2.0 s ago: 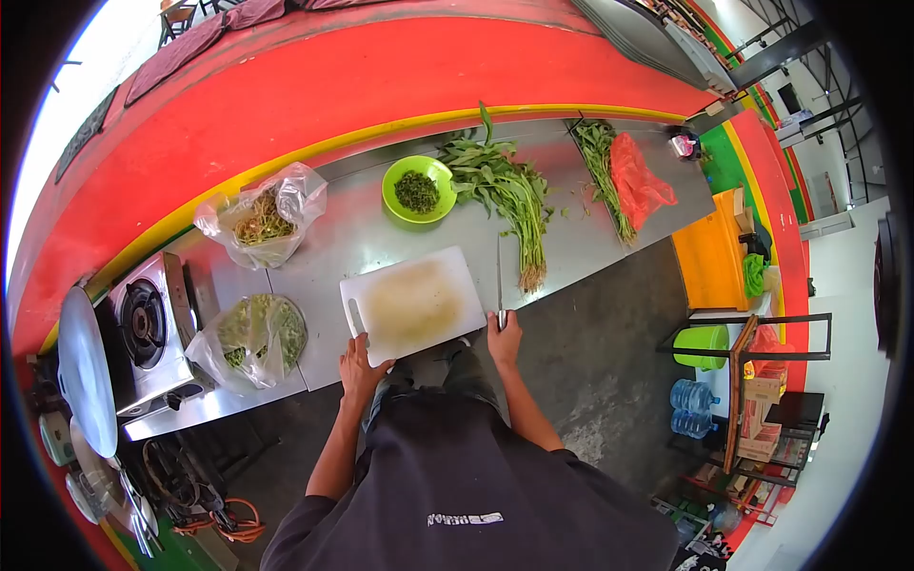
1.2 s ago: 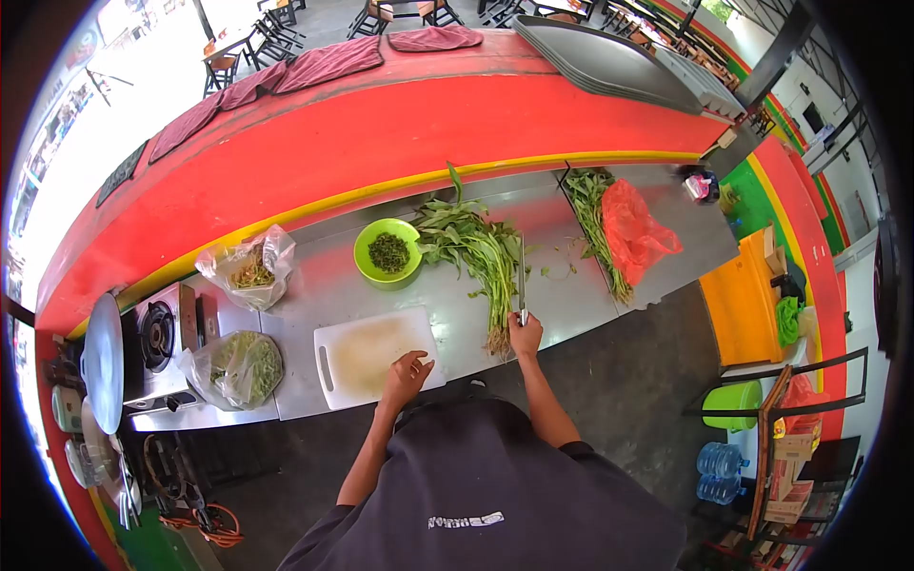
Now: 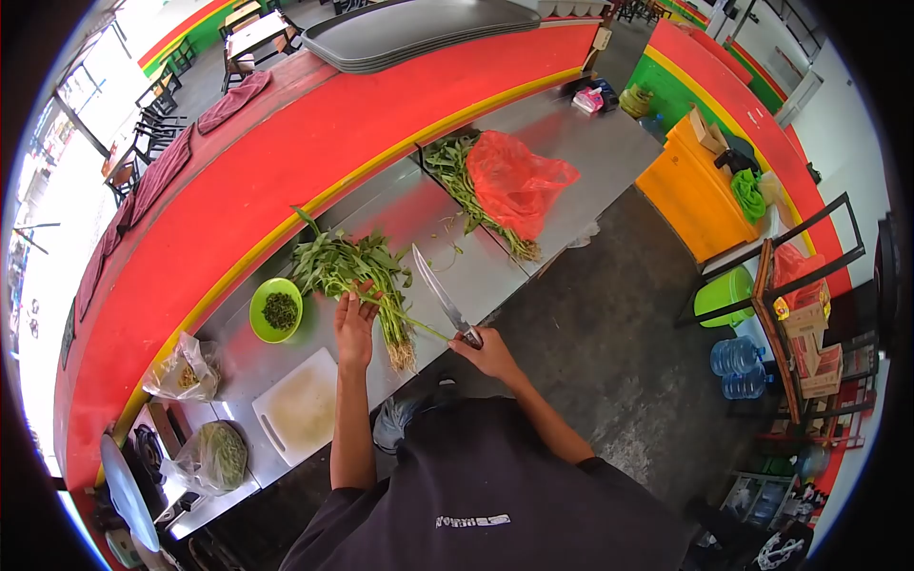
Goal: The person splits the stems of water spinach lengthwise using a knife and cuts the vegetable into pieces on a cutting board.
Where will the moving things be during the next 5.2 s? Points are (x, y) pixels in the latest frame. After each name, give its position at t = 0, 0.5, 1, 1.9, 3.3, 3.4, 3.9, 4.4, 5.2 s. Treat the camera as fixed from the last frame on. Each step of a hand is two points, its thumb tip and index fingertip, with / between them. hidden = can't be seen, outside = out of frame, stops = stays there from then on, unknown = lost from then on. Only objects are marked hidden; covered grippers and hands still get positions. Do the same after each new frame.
kitchen knife: (447, 301) (455, 313) (417, 325) (300, 384) (295, 395) (288, 391) (320, 391) (309, 392) (243, 390)
single water spinach stalk: (400, 314) (385, 308) (341, 354) (297, 420) (311, 437) stops
water spinach root end: hidden hidden hidden hidden (292, 382) (292, 382) (291, 382) (282, 401) (169, 394)
left hand: (351, 296)/(357, 285) (306, 292)/(307, 278) (268, 368)/(269, 360) (258, 474)/(264, 486) (300, 409)/(301, 406) (300, 410)/(300, 406) (295, 390)/(291, 384) (283, 407)/(282, 404) (177, 396)/(174, 394)
right hand: (452, 345)/(459, 344) (457, 358)/(465, 360) (422, 369)/(431, 371) (299, 397)/(309, 390) (313, 412)/(315, 402) (307, 408)/(309, 398) (334, 414)/(340, 405) (325, 413)/(330, 408) (266, 408)/(271, 408)

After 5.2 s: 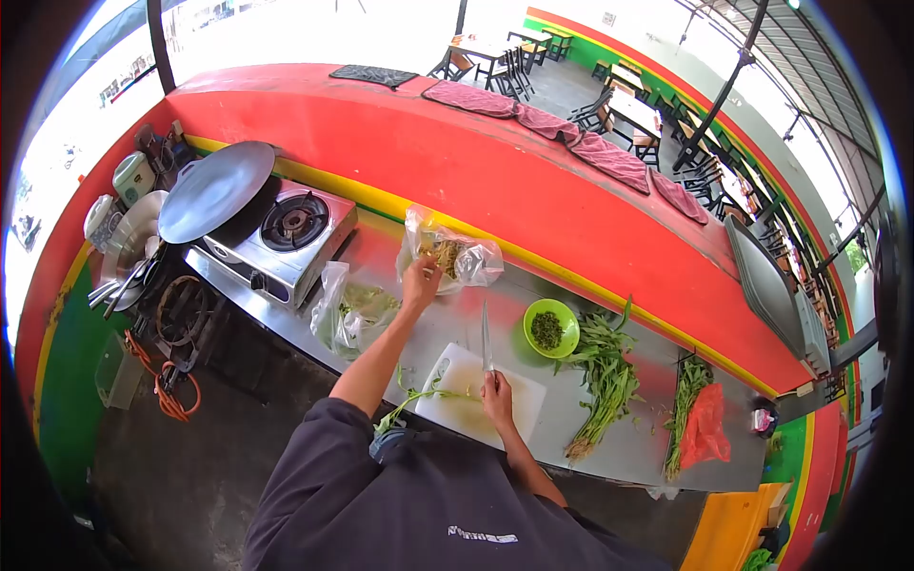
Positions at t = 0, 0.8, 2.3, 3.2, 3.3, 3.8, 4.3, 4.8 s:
kitchen knife: (486, 340) (527, 384) (542, 422) (517, 438) (517, 436) (523, 431) stops
single water spinach stalk: (417, 395) (412, 398) (438, 361) (502, 353) (498, 351) (500, 340) (492, 314) (479, 343)
left hand: (441, 266)/(436, 260) (477, 406)/(468, 396) (497, 414)/(493, 408) (490, 420)/(485, 419) (485, 419)/(480, 418) (494, 413)/(492, 405) (500, 390)/(500, 379) (487, 415)/(483, 412)
right hand: (487, 373)/(483, 374) (518, 408)/(515, 413) (546, 448)/(545, 454) (529, 458)/(523, 466) (528, 459)/(522, 466) (533, 455)/(529, 463) stops

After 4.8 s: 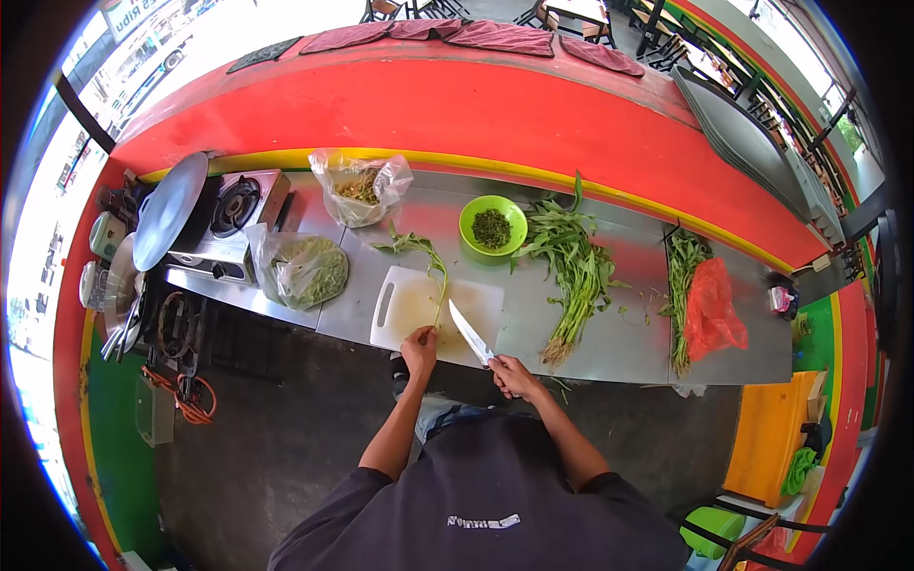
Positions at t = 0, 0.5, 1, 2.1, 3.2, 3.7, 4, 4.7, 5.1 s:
kitchen knife: (473, 337) (470, 338) (470, 335) (466, 340) (469, 333) (450, 336) (446, 336) stops
single water spinach stalk: (436, 261) (429, 261) (432, 263) (436, 261) (420, 261) (412, 271) (411, 269) (412, 263) (404, 267)
left hand: (434, 330)/(432, 327) (428, 325)/(427, 328) (436, 329)/(433, 331) (437, 327)/(434, 329) (427, 331)/(426, 335) (428, 348)/(429, 353) (422, 349)/(426, 354) (417, 342)/(422, 345) (408, 344)/(407, 347)
right hand: (490, 360)/(487, 371) (487, 361)/(483, 372) (489, 357)/(483, 369) (485, 360)/(482, 372) (486, 355)/(483, 368) (470, 355)/(467, 368) (466, 353)/(464, 367) (463, 355)/(470, 359) (460, 355)/(465, 368)

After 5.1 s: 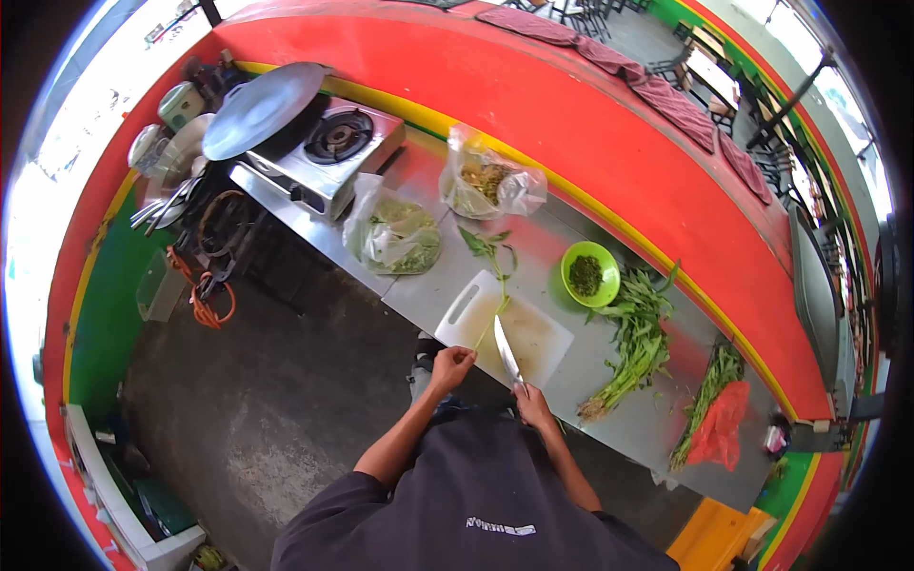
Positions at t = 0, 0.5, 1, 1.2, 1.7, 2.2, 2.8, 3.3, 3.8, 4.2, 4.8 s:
kitchen knife: (508, 355) (509, 351) (500, 353) (500, 353) (502, 353) (506, 355) (499, 368) (499, 362) (490, 370) (504, 367) (486, 370)
single water spinach stalk: (501, 280) (503, 285) (501, 288) (501, 288) (500, 288) (492, 308) (488, 318) stops
left hand: (475, 354)/(471, 355) (471, 354)/(467, 353) (469, 356)/(465, 356) (469, 355)/(464, 355) (472, 354)/(468, 355) (471, 379)/(465, 380) (470, 394)/(466, 386) (475, 375)/(475, 380) (474, 369)/(473, 367) stops
right hand: (517, 383)/(514, 395) (514, 379)/(508, 393) (508, 381)/(500, 395) (508, 380)/(499, 394) (510, 381)/(502, 396) (513, 380)/(510, 393) (502, 395)/(494, 408) (500, 389)/(493, 402) (493, 399)/(486, 412) (505, 395)/(495, 407) (486, 400)/(478, 411)

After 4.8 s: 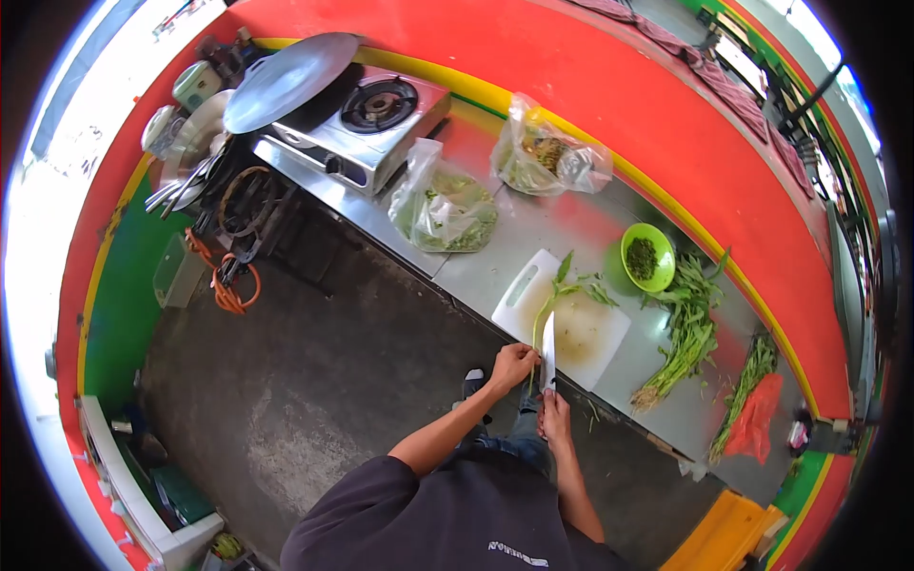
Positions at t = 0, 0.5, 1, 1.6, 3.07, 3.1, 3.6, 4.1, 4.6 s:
kitchen knife: (548, 357) (550, 349) (547, 353) (549, 351) (578, 324) (581, 315) (560, 269) (567, 274) (587, 319)
single water spinach stalk: (548, 300) (549, 301) (550, 301) (550, 301) (544, 311) (545, 311) (534, 302) (529, 282) (540, 274)
left hand: (535, 349)/(535, 352) (537, 348)/(533, 342) (539, 350)/(537, 347) (541, 351)/(539, 347) (536, 357)/(535, 353) (536, 358)/(536, 354) (525, 347)/(528, 340) (520, 330)/(522, 321) (534, 324)/(534, 311)
right hand: (549, 389)/(539, 401) (548, 385)/(540, 397) (549, 386)/(539, 398) (548, 385)/(541, 398) (557, 355)/(559, 357) (559, 348)/(562, 349) (548, 303)/(558, 304) (580, 307)/(584, 295) (572, 351)/(573, 350)

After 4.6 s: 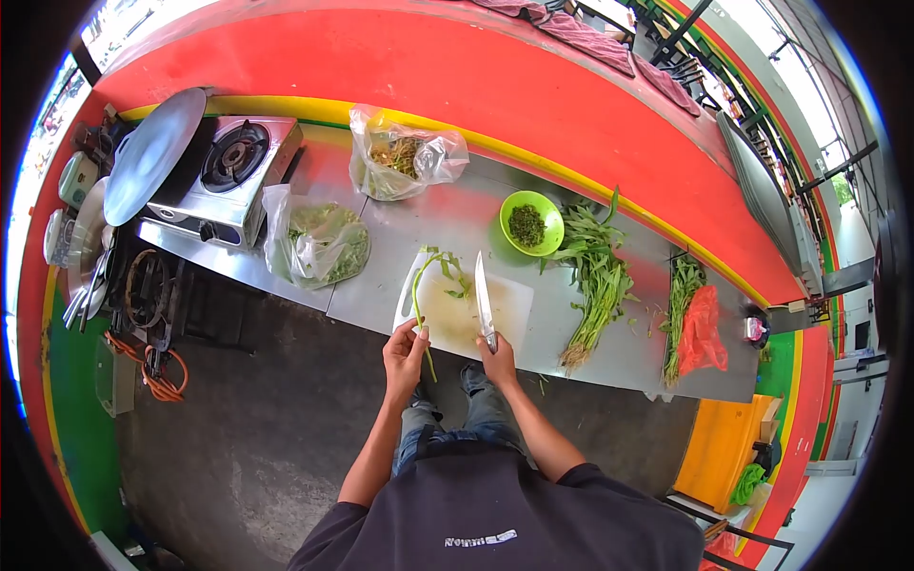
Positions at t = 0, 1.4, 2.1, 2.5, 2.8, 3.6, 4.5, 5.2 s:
kitchen knife: (484, 304) (462, 357) (461, 361) (459, 356) (458, 355) (457, 357) (458, 355) (447, 343)
single water spinach stalk: (417, 281) (449, 315) (447, 315) (445, 317) (444, 316) (448, 322) (423, 306) (427, 311)
left hand: (426, 331)/(423, 318) (436, 366)/(431, 362) (436, 368)/(431, 365) (437, 366)/(436, 366) (435, 362)/(437, 364) (442, 365)/(445, 366) (421, 361)/(415, 356) (420, 374)/(415, 369)
right hand: (479, 339)/(481, 337) (476, 382)/(469, 390) (474, 385)/(459, 389) (469, 386)/(464, 393) (467, 386)/(463, 391) (463, 384)/(466, 390) (465, 380)/(462, 388) (457, 373)/(463, 375)

